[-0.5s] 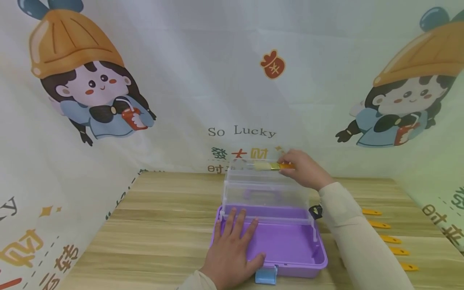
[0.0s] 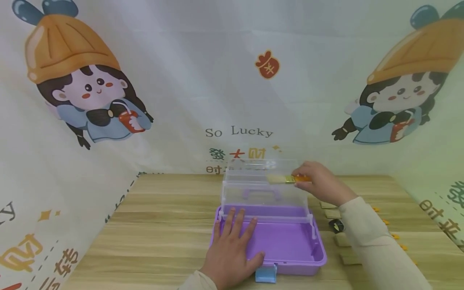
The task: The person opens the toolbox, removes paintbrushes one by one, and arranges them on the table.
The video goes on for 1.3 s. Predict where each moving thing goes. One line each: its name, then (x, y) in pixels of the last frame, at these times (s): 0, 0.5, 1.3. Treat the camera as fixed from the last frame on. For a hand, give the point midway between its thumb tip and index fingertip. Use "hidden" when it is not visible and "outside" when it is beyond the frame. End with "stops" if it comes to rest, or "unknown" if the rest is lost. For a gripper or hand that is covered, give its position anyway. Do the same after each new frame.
orange-handled paintbrush: (291, 179) (316, 199) (365, 250)
right hand: (284, 178) (305, 197) (349, 246)

